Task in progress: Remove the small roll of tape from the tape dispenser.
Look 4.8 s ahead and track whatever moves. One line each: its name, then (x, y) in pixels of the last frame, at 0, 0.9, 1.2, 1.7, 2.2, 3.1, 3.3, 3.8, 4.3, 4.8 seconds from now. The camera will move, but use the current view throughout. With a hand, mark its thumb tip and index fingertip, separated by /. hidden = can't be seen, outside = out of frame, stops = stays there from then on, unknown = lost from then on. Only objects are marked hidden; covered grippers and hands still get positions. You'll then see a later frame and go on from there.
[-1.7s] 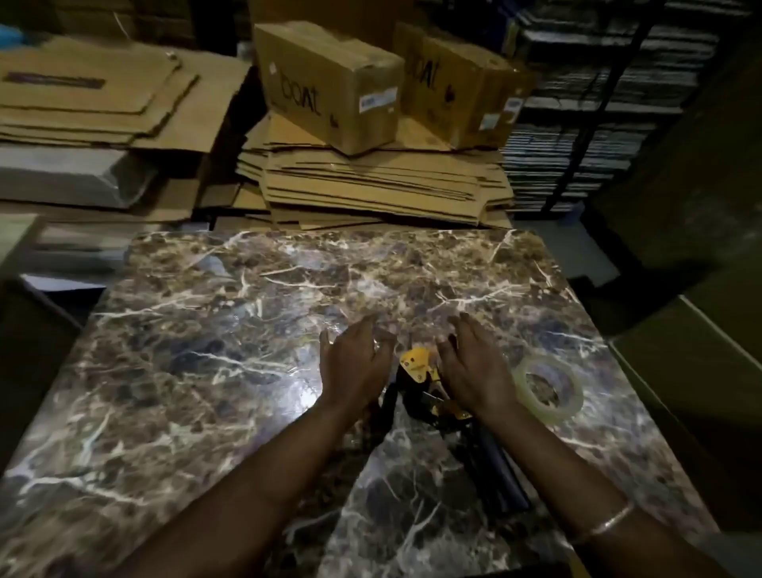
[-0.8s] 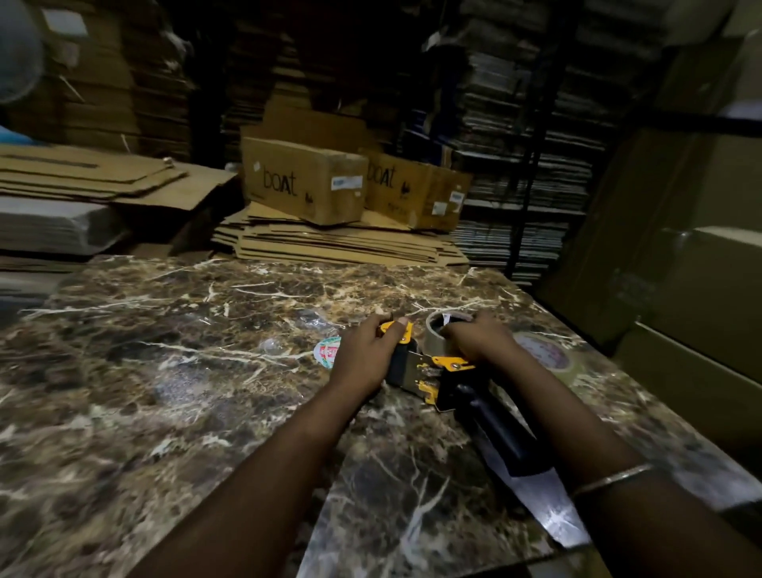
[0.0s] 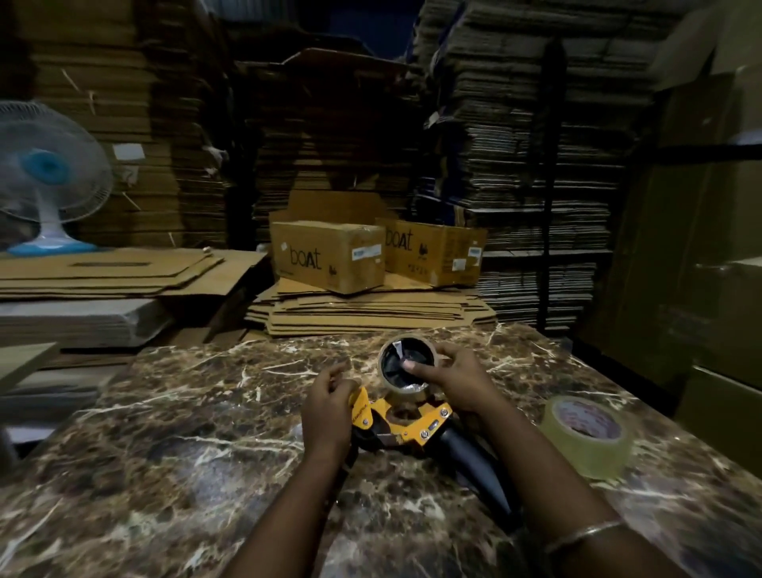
yellow and black tape dispenser: (419, 429) (404, 444) (400, 450) (397, 453) (395, 456) (387, 458) (388, 458) (393, 454) (421, 456) (451, 459)
small roll of tape: (407, 366) (390, 383) (385, 387) (382, 390) (379, 391) (373, 396) (373, 395) (383, 387) (441, 371) (441, 385)
left hand: (354, 376)/(355, 366) (371, 382)/(365, 394) (375, 375)/(359, 398) (372, 381)/(354, 394) (370, 383)/(353, 393) (361, 396)/(348, 395) (362, 396)/(349, 399) (345, 355)/(357, 362) (387, 384)/(367, 381) (436, 467)/(453, 428)
right hand: (406, 371)/(418, 358) (398, 372)/(395, 376) (389, 379)/(397, 379) (386, 382)/(407, 384) (386, 383)/(406, 388) (380, 388)/(395, 390) (379, 394)/(394, 390) (394, 365)/(394, 378) (454, 358)/(451, 365) (452, 376)/(456, 375)

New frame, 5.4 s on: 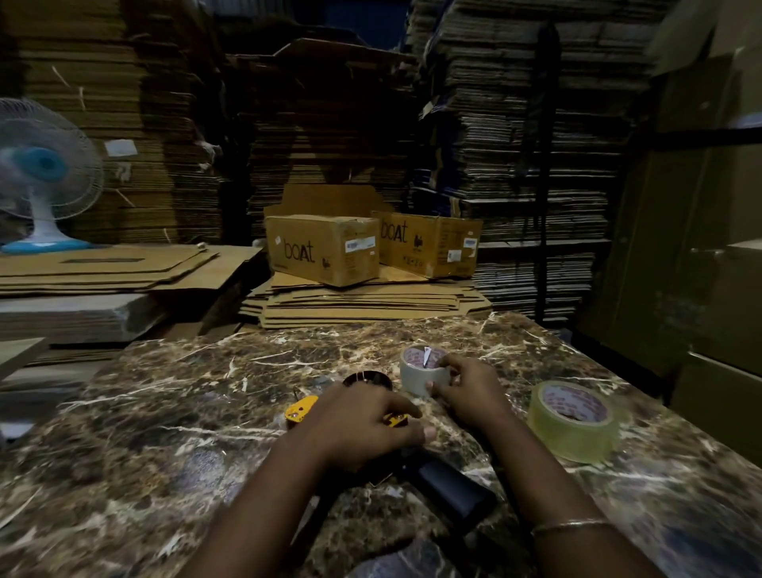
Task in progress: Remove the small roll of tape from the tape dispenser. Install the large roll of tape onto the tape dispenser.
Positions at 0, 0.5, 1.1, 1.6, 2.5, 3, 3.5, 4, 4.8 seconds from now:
yellow and black tape dispenser: (399, 453) (359, 467) (361, 458) stops
large roll of clear yellowish tape: (574, 420) (574, 420) (574, 420) (574, 420) (545, 389) (481, 343) (465, 343) (475, 343) (445, 338)
left hand: (433, 432)/(424, 409) (386, 474)/(398, 466) (404, 393)/(409, 389) (449, 349)/(443, 365) (466, 371)/(464, 348) (424, 352)/(438, 330) (403, 351)/(421, 325) (449, 354)/(419, 322) (418, 366)/(431, 347)
right hand: (431, 388)/(436, 368) (429, 386)/(435, 364) (431, 386)/(436, 350) (470, 357)/(473, 362) (533, 396)/(545, 386) (516, 323)/(486, 324) (503, 326)/(467, 329) (514, 342)/(473, 336) (485, 335)/(458, 333)

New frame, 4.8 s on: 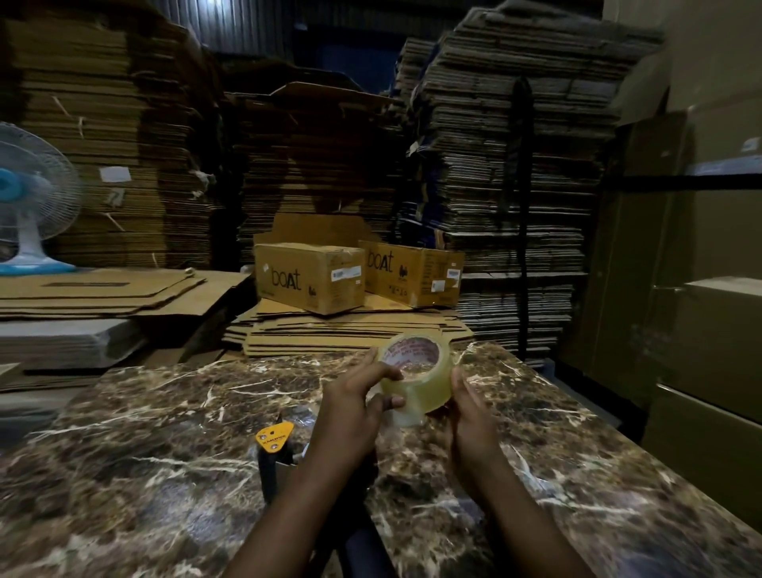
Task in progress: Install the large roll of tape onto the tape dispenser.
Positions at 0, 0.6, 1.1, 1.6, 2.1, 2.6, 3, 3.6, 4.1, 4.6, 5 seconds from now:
yellow and black tape dispenser: (312, 477) (312, 477) (312, 477) (312, 477) (312, 477) (312, 477) (312, 477) (312, 477) (312, 477) (329, 488) (330, 493)
large roll of clear yellowish tape: (416, 371) (409, 375) (363, 392) (339, 404) (337, 413) (340, 414) (341, 416) (342, 418) (343, 419) (345, 423) (345, 432)
left hand: (389, 397)/(401, 379) (369, 385)/(366, 340) (310, 397)/(311, 395) (277, 392)/(261, 389) (336, 415)/(326, 364) (345, 417)/(325, 385) (344, 422)/(323, 384) (344, 411)/(329, 397) (338, 412)/(323, 396) (343, 419)/(329, 390) (341, 434)/(324, 422)
right hand: (452, 369)/(429, 366) (411, 394)/(431, 374) (365, 408)/(382, 388) (347, 418)/(361, 392) (344, 424)/(357, 389) (356, 437)/(366, 387) (357, 444)/(365, 392) (355, 448)/(363, 396) (353, 451)/(365, 410) (355, 456)/(362, 407) (350, 467)/(363, 398)

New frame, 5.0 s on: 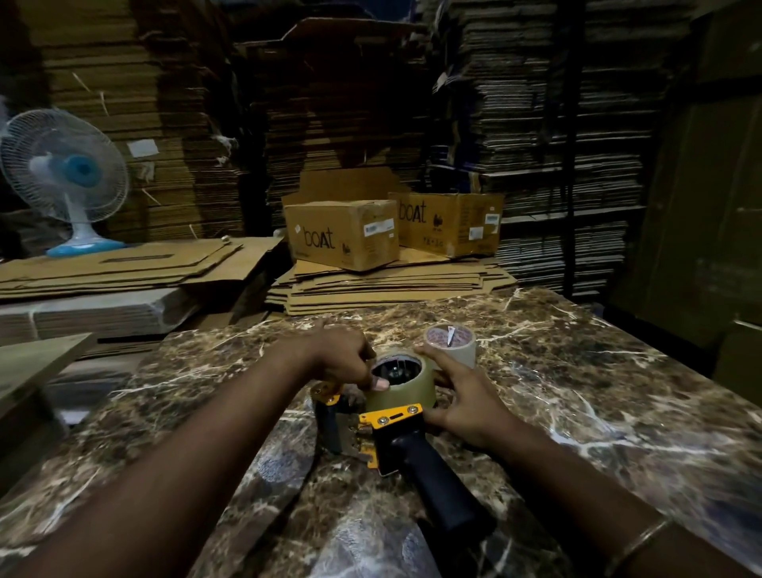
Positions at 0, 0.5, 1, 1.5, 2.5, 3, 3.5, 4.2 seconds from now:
yellow and black tape dispenser: (396, 439) (395, 439) (396, 438) (389, 441) (393, 441) (393, 431) (388, 428) (382, 425)
large roll of clear yellowish tape: (399, 380) (398, 386) (398, 385) (391, 385) (415, 373) (417, 382) stops
left hand: (394, 383)/(375, 373) (390, 392)/(376, 367) (362, 379)/(349, 342) (338, 434)/(324, 353) (334, 404)/(341, 371) (329, 389)/(341, 365) (339, 398)/(346, 357) (359, 390)/(363, 350)
right hand: (406, 414)/(413, 347) (404, 420)/(412, 360) (404, 423)/(413, 356) (402, 386)/(401, 354) (352, 416)/(341, 407) (399, 383)/(420, 332) (412, 403)/(416, 338) (431, 397)/(420, 336)

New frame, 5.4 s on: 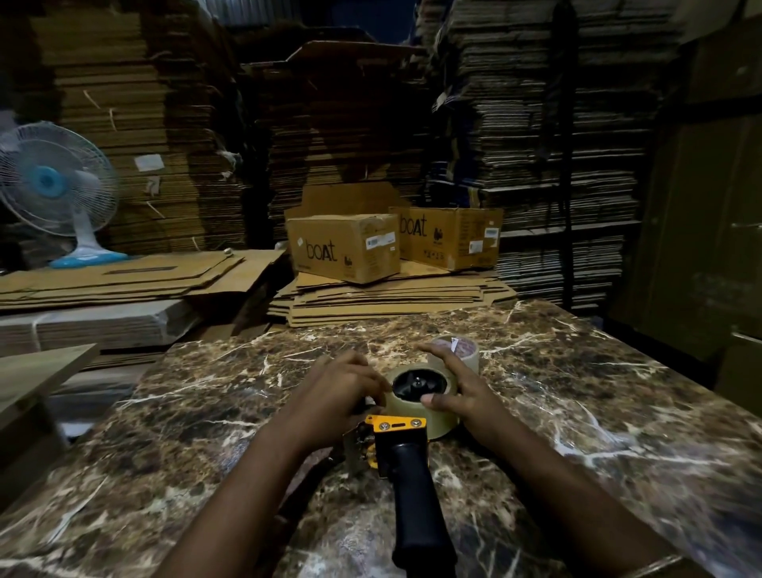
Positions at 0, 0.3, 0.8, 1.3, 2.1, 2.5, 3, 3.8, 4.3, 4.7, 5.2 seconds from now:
large roll of clear yellowish tape: (421, 394) (420, 395) (421, 396) (414, 391) (406, 394) (398, 389) (388, 386) (396, 384) stops
left hand: (386, 408)/(389, 398) (382, 410)/(383, 399) (383, 414)/(394, 385) (391, 414)/(389, 404) (377, 432)/(378, 432) (352, 414)/(361, 408) (343, 415)/(352, 417) (315, 439)/(308, 446) (321, 434)/(306, 439) (325, 433)/(299, 435) (338, 427)/(304, 428)
right hand: (420, 404)/(416, 350) (424, 403)/(417, 353) (441, 390)/(427, 348) (434, 382)/(414, 350) (387, 439)/(389, 372) (387, 434)/(399, 393) (376, 443)/(377, 411) (369, 432)/(396, 417) stops

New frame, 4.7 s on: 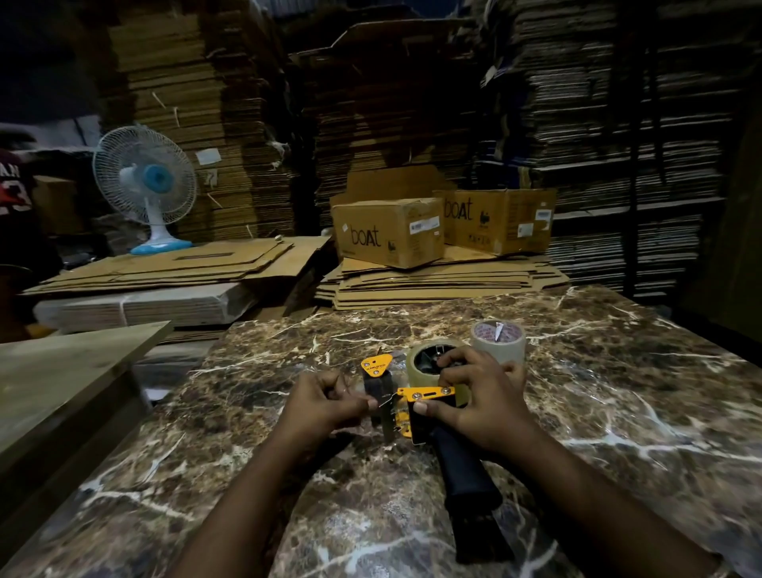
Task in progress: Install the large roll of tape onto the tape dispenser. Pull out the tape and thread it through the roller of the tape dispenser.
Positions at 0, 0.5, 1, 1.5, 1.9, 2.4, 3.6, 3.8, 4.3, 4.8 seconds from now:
left hand: (371, 407)/(346, 407) (382, 402)/(351, 401) (374, 410)/(355, 386) (383, 400)/(382, 405) (376, 406)/(376, 409) (326, 376)/(332, 377) (428, 354)/(427, 362) (432, 356)/(425, 371) (433, 359)/(429, 370) (433, 355)/(430, 358)
right hand: (415, 407)/(436, 394) (415, 407)/(437, 396) (416, 407)/(434, 391) (416, 406)/(436, 392) (418, 408)/(437, 393) (430, 380)/(442, 361) (444, 357)/(453, 363) (445, 357)/(453, 361) (441, 356)/(459, 361) (443, 351)/(458, 353)

